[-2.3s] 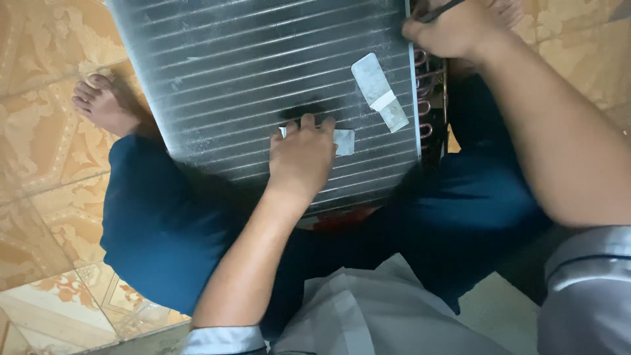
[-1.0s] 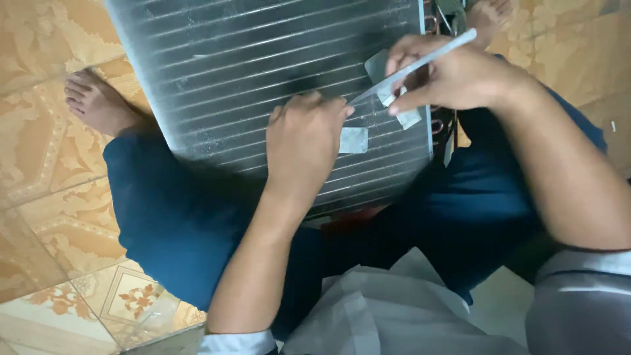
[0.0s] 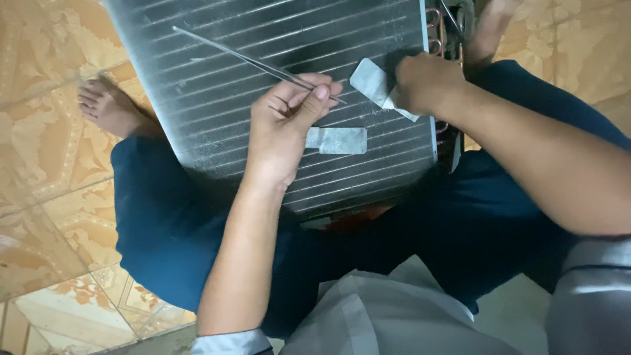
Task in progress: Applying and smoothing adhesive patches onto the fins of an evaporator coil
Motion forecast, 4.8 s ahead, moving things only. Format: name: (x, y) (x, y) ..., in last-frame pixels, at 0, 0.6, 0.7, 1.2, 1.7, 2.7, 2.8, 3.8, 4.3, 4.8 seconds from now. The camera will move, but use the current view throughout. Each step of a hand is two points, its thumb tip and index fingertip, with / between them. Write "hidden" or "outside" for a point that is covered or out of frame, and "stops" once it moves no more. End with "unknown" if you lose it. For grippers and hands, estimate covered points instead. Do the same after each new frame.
long metal tweezers: (264, 67) (271, 51) (277, 64) (331, 89) (335, 95) (344, 102) (346, 106) (345, 108) (344, 109) (336, 105)
gray metal plate with white band: (383, 91) (382, 88) (383, 92) (408, 86) (411, 89) (411, 89) (411, 89) (400, 91) stops
left hand: (325, 94)/(330, 80) (331, 78)/(314, 54) (327, 77)/(326, 62) (359, 104)/(361, 92) (354, 104)/(358, 97) (360, 107)/(367, 107) (360, 110)/(369, 100) (364, 108)/(367, 99) (361, 110)/(368, 102) (356, 108)/(364, 102)
right hand: (409, 97)/(412, 91) (395, 100)/(410, 86) (396, 101)/(408, 87) (426, 90)/(406, 70) (421, 98)/(413, 85) (419, 104)/(424, 94) (418, 102)/(417, 92) (405, 100)/(420, 99) (405, 102)/(412, 99) (399, 103)/(411, 98)

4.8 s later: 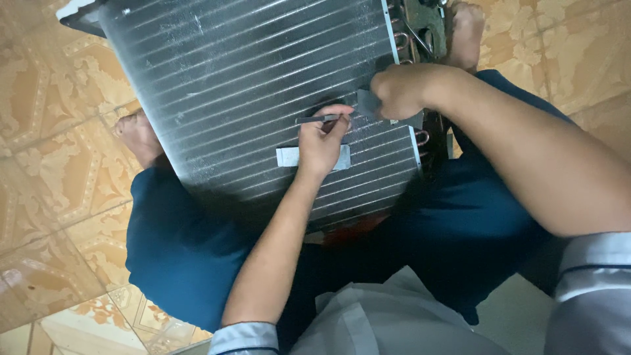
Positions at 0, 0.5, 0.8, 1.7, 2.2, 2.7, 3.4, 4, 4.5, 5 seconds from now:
long metal tweezers: (325, 118) (328, 120) (329, 121) (319, 118) (302, 90) (259, 107) (87, 114) (156, 107) (255, 124) (258, 148)
gray metal plate with white band: (375, 106) (376, 105) (375, 105) (375, 105) (377, 91) (360, 60) (367, 55) (339, 99) (333, 100) (341, 103)
left hand: (345, 120)/(352, 114) (346, 120)/(352, 112) (346, 125)/(353, 116) (337, 122)/(344, 110) (327, 106)/(325, 91) (276, 108)/(274, 85) (127, 135)/(137, 129) (160, 137)/(185, 136) (252, 141)/(246, 143) (255, 159)/(248, 163)
right hand: (386, 113)/(398, 108) (394, 109)/(399, 109) (391, 111)/(399, 109) (392, 110)/(399, 109) (387, 99)/(389, 90) (363, 64)/(361, 40) (354, 82)/(386, 46) (351, 116)/(346, 84) (348, 120)/(344, 87) (355, 121)/(354, 91)

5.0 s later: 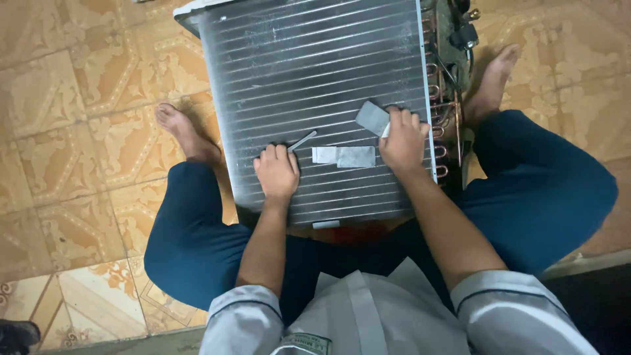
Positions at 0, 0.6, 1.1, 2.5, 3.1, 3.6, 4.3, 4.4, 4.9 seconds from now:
long metal tweezers: (297, 144) (298, 141) (297, 141) (289, 138) (354, 124) (361, 128) (351, 131) (352, 131) (358, 133)
gray metal plate with white band: (377, 120) (380, 116) (380, 116) (424, 111) (460, 129) (432, 121) (432, 135) stops
left hand: (292, 153)/(285, 155) (293, 152)/(287, 153) (292, 152)/(286, 153) (291, 146)/(291, 147) (369, 132)/(369, 121) (378, 130)/(379, 122) (369, 131)/(367, 121) stops
right hand: (386, 138)/(390, 111) (387, 135)/(392, 111) (387, 137)/(394, 112) (406, 137)/(426, 104) (446, 130)/(448, 119) (422, 121)/(430, 117) (418, 128)/(428, 108) stops

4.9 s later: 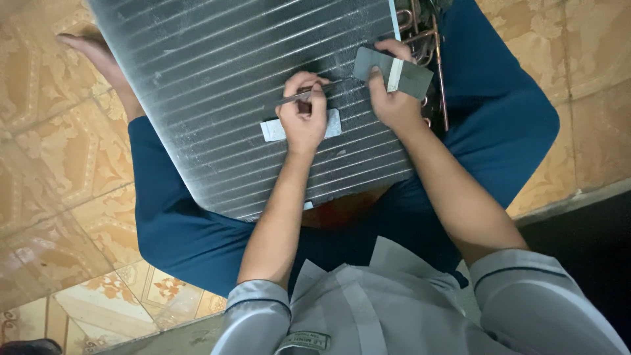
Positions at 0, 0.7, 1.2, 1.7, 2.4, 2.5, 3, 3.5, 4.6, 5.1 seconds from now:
long metal tweezers: (307, 95) (307, 99) (302, 102) (305, 98) (298, 104) (295, 107) (302, 109) (315, 115) (320, 115) (320, 114)
left hand: (317, 88)/(315, 78) (319, 92)/(315, 83) (318, 92)/(315, 83) (319, 91)/(317, 81) (317, 93)/(317, 85) (315, 94)/(317, 88) (324, 95)/(320, 93) (337, 93)/(327, 107) (343, 92)/(337, 103) (343, 92)/(338, 105)
right hand: (377, 72)/(378, 46) (378, 76)/(379, 52) (377, 78)/(375, 55) (376, 78)/(376, 55) (374, 80)/(376, 56) (371, 82)/(374, 57) (373, 73)/(372, 58) (370, 81)/(370, 60) (374, 77)/(375, 57) (375, 78)/(378, 57)

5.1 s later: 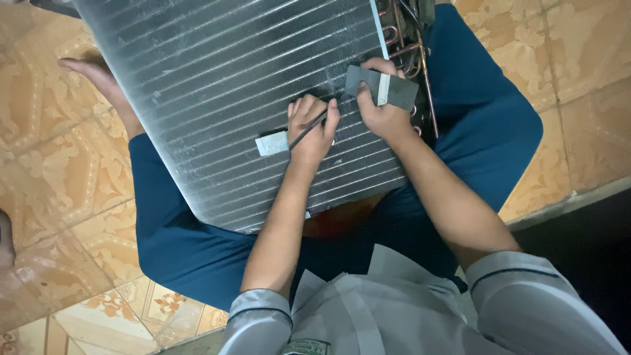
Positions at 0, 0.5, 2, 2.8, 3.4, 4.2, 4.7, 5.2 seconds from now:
long metal tweezers: (312, 125) (311, 127) (315, 133) (319, 136) (321, 140) (320, 140) (323, 137) (329, 126)

